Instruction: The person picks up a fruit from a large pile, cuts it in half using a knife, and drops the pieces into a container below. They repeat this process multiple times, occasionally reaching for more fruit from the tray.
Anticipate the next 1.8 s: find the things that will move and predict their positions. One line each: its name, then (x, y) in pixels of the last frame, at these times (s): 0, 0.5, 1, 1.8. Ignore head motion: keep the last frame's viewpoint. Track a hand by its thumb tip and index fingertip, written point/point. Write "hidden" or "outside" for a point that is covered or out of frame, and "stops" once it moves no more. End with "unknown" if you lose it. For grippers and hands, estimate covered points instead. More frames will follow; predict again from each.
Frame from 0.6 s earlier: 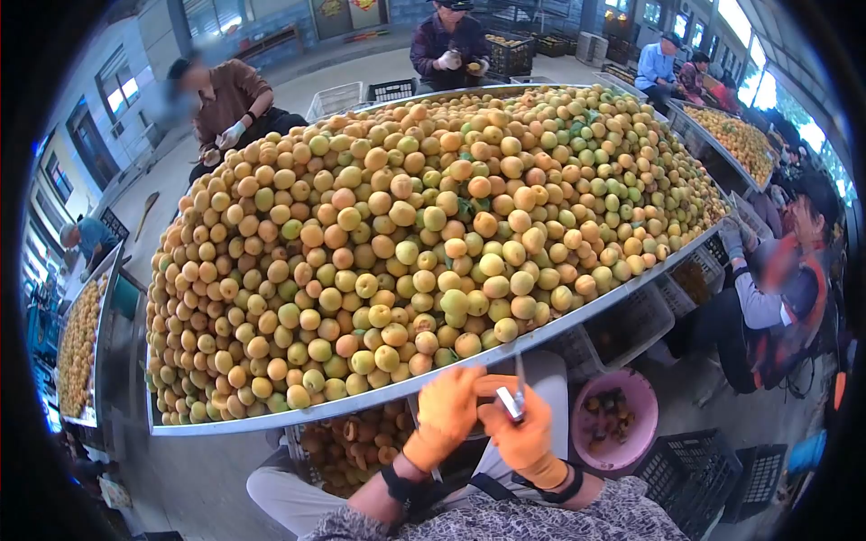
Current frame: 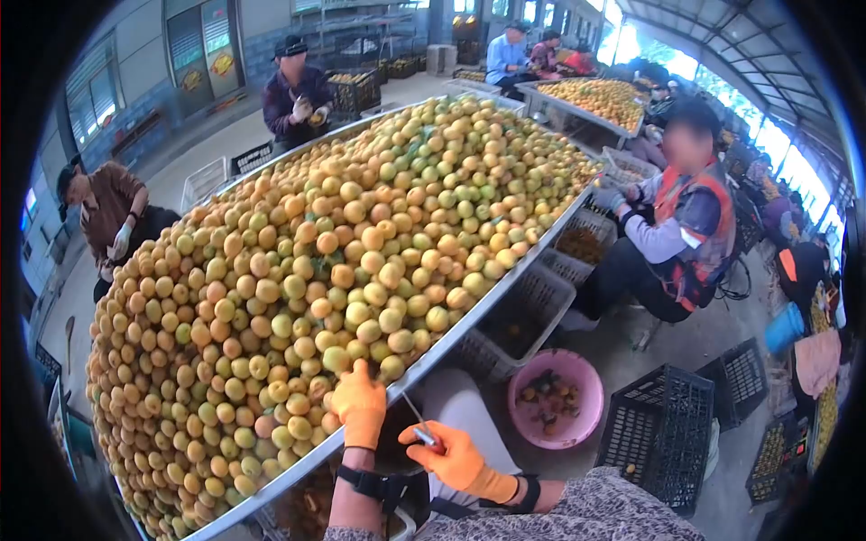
small knife with metal pitting tool: (422, 430) (384, 448) (389, 426) (362, 471)
yellow-green apricot: hidden (308, 450) (342, 455) (345, 482)
left hand: (376, 384)/(365, 374) (291, 463)/(304, 427) (351, 475)/(345, 432) (358, 504)/(353, 450)
right hand: (410, 452)/(404, 436) (387, 459)/(387, 464) (381, 449)/(376, 434) (375, 491)/(384, 491)

